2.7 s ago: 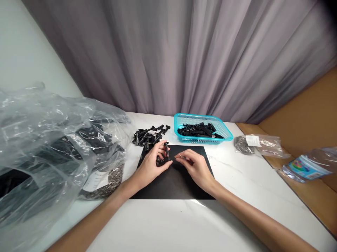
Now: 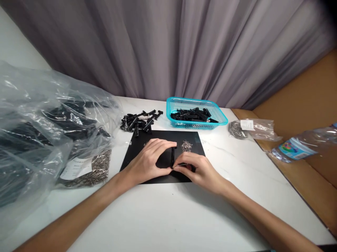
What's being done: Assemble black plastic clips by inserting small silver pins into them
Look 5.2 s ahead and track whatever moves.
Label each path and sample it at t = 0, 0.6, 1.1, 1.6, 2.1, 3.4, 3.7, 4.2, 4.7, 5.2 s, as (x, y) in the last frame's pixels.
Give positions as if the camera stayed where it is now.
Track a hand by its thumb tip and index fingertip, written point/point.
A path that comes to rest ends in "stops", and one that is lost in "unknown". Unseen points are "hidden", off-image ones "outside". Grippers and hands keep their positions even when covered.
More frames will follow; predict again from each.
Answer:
black plastic clip: (173, 157) (172, 159) (173, 158) (172, 156) (172, 157) (171, 154) (171, 155) (171, 154) (171, 147) (167, 148)
thin silver metal tool: hidden hidden hidden hidden hidden (182, 158) (181, 159) (179, 160) (173, 166) (178, 152)
left hand: (170, 163)/(178, 146) (169, 163)/(178, 148) (169, 163)/(177, 147) (169, 164)/(176, 147) (170, 164)/(177, 148) (174, 164)/(173, 144) (173, 166)/(173, 145) (173, 163)/(172, 144) (172, 156)/(166, 139) (174, 159)/(169, 140)
right hand: (176, 167)/(173, 171) (174, 169)/(173, 171) (172, 169)/(176, 169) (174, 168)/(175, 168) (173, 168)/(177, 168) (183, 151)/(182, 158) (187, 150)/(187, 156) (187, 152)/(185, 157) (179, 165)/(178, 170) (186, 151)/(185, 152)

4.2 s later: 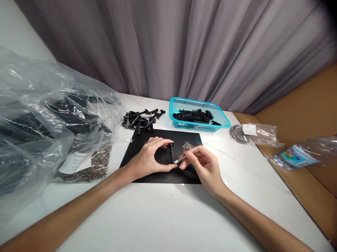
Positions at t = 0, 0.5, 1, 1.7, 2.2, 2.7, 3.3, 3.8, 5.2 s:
black plastic clip: (172, 153) (172, 146) (168, 147) (169, 149) (168, 152) (170, 149) (171, 149) (172, 154) (174, 161)
thin silver metal tool: (180, 160) (174, 166) (179, 152) (179, 156) (179, 159) (184, 157) (188, 156) (193, 150) (190, 154)
left hand: (173, 163)/(174, 144) (173, 155)/(168, 138) (174, 159)/(171, 140) (173, 159)/(171, 141) (171, 159)/(170, 141) (175, 161)/(172, 140) (175, 161)/(172, 139) (175, 166)/(175, 144) (175, 175)/(177, 152)
right hand: (188, 152)/(186, 158) (180, 165)/(179, 170) (188, 151)/(187, 152) (188, 151)/(185, 155) (186, 155)/(182, 158) (201, 141)/(195, 145) (189, 152)/(187, 155) (191, 150)/(187, 151) (184, 156)/(182, 155)

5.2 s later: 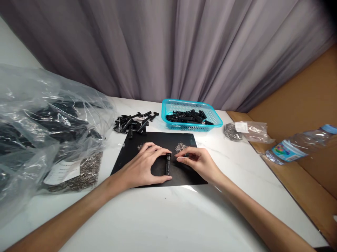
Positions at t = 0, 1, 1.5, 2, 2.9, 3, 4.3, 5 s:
thin silver metal tool: (183, 157) (181, 155) (182, 154) (181, 154) (179, 160) (177, 162) (179, 162) (180, 169)

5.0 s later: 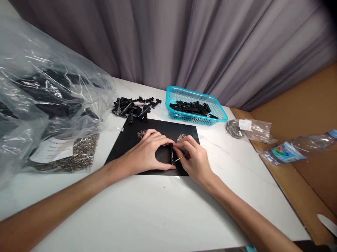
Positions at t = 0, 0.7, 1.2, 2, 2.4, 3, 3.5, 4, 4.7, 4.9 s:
thin silver metal tool: (180, 159) (185, 150) (187, 157) (185, 147) (183, 147) (182, 146) (185, 145) (187, 146) (181, 144) (181, 144)
right hand: (178, 146)/(174, 149) (178, 143)/(177, 145) (184, 153)/(177, 153) (185, 148)/(178, 147) (183, 147)/(177, 147) (188, 144)/(177, 142) (189, 144)/(181, 144) (191, 144)/(183, 143) (180, 145)/(179, 145) (178, 145)/(177, 146)

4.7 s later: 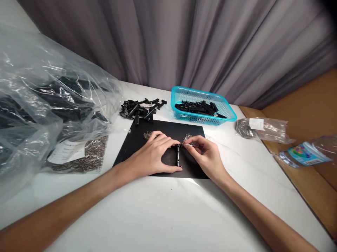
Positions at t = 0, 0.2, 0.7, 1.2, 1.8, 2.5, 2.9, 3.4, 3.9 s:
thin silver metal tool: (187, 144) (187, 145) (185, 145) (185, 146) (189, 143) (190, 141) (190, 134) (188, 144) (185, 144)
right hand: (186, 145)/(185, 146) (184, 145)/(183, 146) (185, 146)/(183, 148) (184, 146)/(180, 148) (183, 144)/(181, 144) (181, 144)/(184, 142) (180, 141)/(184, 144) (192, 137)/(188, 143) (189, 139)/(183, 144)

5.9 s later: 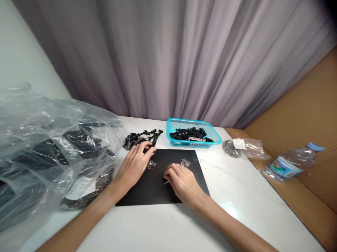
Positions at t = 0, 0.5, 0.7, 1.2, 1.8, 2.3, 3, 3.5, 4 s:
black plastic clip: (147, 148) (168, 174) (170, 175) (171, 171) (170, 174) (166, 168) (169, 167) (172, 172) (172, 173)
thin silver metal tool: (167, 182) (178, 174) (183, 171) (182, 171) (182, 170) (183, 166) (183, 166) hidden hidden
left hand: (151, 154)/(156, 152) (172, 180)/(170, 178) (172, 181)/(174, 176) (171, 178)/(172, 164) (173, 180)/(176, 168) (175, 170)/(168, 170) (177, 177)/(175, 159) (177, 185)/(178, 160) (173, 186)/(177, 160)
right hand: (167, 174)/(166, 177) (182, 168)/(181, 170) (181, 171)/(179, 175) (180, 172)/(177, 172) (179, 172)/(176, 172) (181, 167)/(179, 168) (181, 166)/(181, 169) (175, 177)/(175, 180) (175, 182)/(175, 186)

